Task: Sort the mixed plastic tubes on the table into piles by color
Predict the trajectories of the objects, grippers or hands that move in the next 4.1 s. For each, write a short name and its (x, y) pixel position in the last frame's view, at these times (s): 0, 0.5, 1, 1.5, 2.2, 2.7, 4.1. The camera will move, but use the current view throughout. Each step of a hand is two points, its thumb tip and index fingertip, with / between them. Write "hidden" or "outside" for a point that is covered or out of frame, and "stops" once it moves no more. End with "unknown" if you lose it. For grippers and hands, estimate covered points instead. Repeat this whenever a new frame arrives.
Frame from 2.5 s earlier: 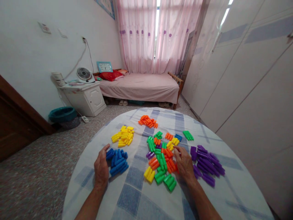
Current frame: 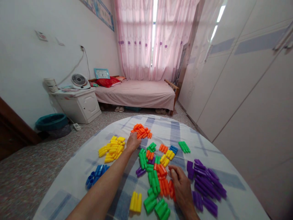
short blue tube block: (174, 150) (174, 150) (173, 143) (120, 172) (117, 173) stops
yellow tube block: (165, 161) (165, 161) (165, 161) (165, 161) (165, 161) (166, 159) (119, 137)

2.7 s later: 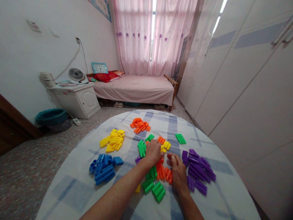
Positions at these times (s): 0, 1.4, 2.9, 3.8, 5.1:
yellow tube block: (163, 149) (119, 130) hidden hidden hidden
yellow tube block: (167, 145) (167, 145) (123, 130) hidden hidden
left hand: (164, 153)/(161, 149) (120, 129)/(119, 130) (124, 132)/(126, 128) (154, 148)/(150, 144) (143, 143)/(144, 139)
right hand: (172, 156)/(168, 155) (171, 156)/(167, 156) (175, 155)/(174, 151) (174, 156)/(174, 151) (168, 158)/(168, 151)

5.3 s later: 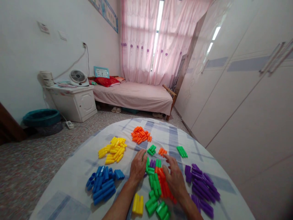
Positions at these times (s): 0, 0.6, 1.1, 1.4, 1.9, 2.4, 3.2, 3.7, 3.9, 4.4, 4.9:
green tube block: (153, 148) (153, 149) (183, 148) (181, 148) (180, 149) (180, 149) hidden hidden hidden hidden hidden
green tube block: hidden hidden (144, 155) (144, 155) (144, 158) (159, 147) (175, 145) (175, 145) (175, 145) hidden hidden
large green tube block: (145, 165) (145, 165) (145, 165) (145, 165) (145, 165) (145, 165) (145, 165) (145, 166) (158, 154) (173, 149) (174, 149)
left hand: (146, 154)/(148, 151) (141, 151)/(146, 151) (140, 151)/(145, 152) (139, 150)/(144, 152) (136, 149)/(140, 148) (138, 149)/(141, 149) stops
right hand: (165, 166)/(162, 155) (157, 151)/(152, 146) (183, 150)/(183, 147) (179, 149)/(180, 145) (144, 162)/(142, 154) (160, 150)/(158, 146) (161, 149)/(159, 146) (143, 177)/(142, 160) (156, 160)/(157, 150) (169, 150)/(168, 145) (149, 153)/(149, 148)

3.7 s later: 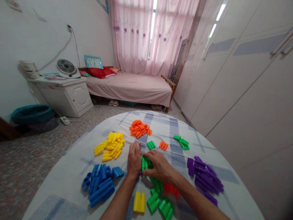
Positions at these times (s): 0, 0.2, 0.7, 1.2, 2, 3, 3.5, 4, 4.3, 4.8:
large green tube block: (146, 163) (159, 149) (175, 143) stops
green tube block: (151, 145) (151, 145) (151, 145) (149, 144) (177, 138) hidden hidden hidden hidden hidden
small green tube block: (160, 158) (160, 158) (160, 158) (160, 158) (160, 158) (184, 138) (157, 142) (174, 141) (182, 140) hidden
small orange tube block: (160, 165) (160, 165) (160, 165) (160, 165) (160, 165) (183, 144) (154, 147) (144, 147) stops
left hand: (137, 146)/(141, 144) (137, 145)/(142, 143) (138, 144)/(142, 144) (137, 145)/(142, 144) (138, 145)/(143, 144) (138, 144)/(143, 144) (150, 150)/(149, 145) (147, 147)/(147, 147) stops
right hand: (145, 174)/(142, 156) (157, 154)/(158, 144) (171, 143)/(170, 139) (150, 147)/(150, 142) (173, 140)/(174, 136) (186, 136)/(185, 135) (160, 140)/(158, 138) unknown

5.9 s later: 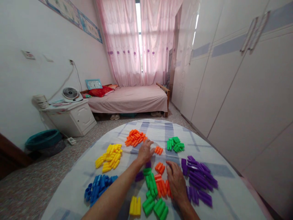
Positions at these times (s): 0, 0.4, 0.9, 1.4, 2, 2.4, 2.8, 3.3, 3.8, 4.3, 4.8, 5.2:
orange tube block: (158, 150) (158, 148) (143, 137) hidden hidden hidden hidden hidden hidden hidden hidden hidden
orange tube block: (160, 168) (160, 168) (160, 168) (161, 165) (134, 134) hidden hidden hidden hidden hidden hidden hidden
orange tube block: (162, 188) (162, 188) (162, 188) (162, 188) (162, 188) (165, 188) (159, 174) (165, 180) (137, 137) hidden hidden hidden
orange tube block: (168, 188) (168, 188) (168, 188) (168, 188) (168, 188) (168, 188) (168, 188) (168, 188) (168, 188) (163, 185) (145, 148) hidden
left hand: (152, 148)/(153, 143) (158, 150)/(157, 146) (144, 143)/(146, 138) (163, 168)/(164, 161) (141, 142)/(142, 137) (172, 203)/(170, 185) (163, 178)/(162, 176) (170, 189)/(168, 180) (142, 144)/(142, 140) (165, 195)/(166, 185) (148, 149)/(148, 147) (146, 148)/(147, 144)

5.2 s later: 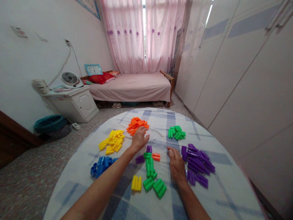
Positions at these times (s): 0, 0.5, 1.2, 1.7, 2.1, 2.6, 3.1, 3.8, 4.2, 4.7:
small orange tube block: (156, 157) (157, 158) (141, 132) hidden hidden hidden hidden hidden hidden hidden
purple tube block: (149, 149) (149, 149) (149, 149) (149, 149) (149, 153) (153, 160) hidden hidden (179, 160) (179, 160)
purple tube block: (140, 159) (140, 159) (140, 159) hidden hidden hidden hidden (143, 161) (147, 157) (152, 153)
left hand: (147, 135)/(148, 131) (158, 161)/(160, 154) (146, 142)/(146, 136) (150, 158)/(154, 156) (149, 157)/(151, 162) (149, 155)/(150, 162) (144, 151)/(150, 155) (140, 150)/(143, 149) (143, 151)/(146, 147) (147, 153)/(149, 146)
right hand: (171, 150)/(166, 148) (169, 151)/(166, 149) (169, 151)/(166, 149) (164, 155)/(162, 148) (159, 160)/(154, 154) (155, 160)/(154, 159) (169, 159)/(166, 159) (167, 157)/(165, 153) (156, 160)/(154, 150) (153, 161)/(151, 153)

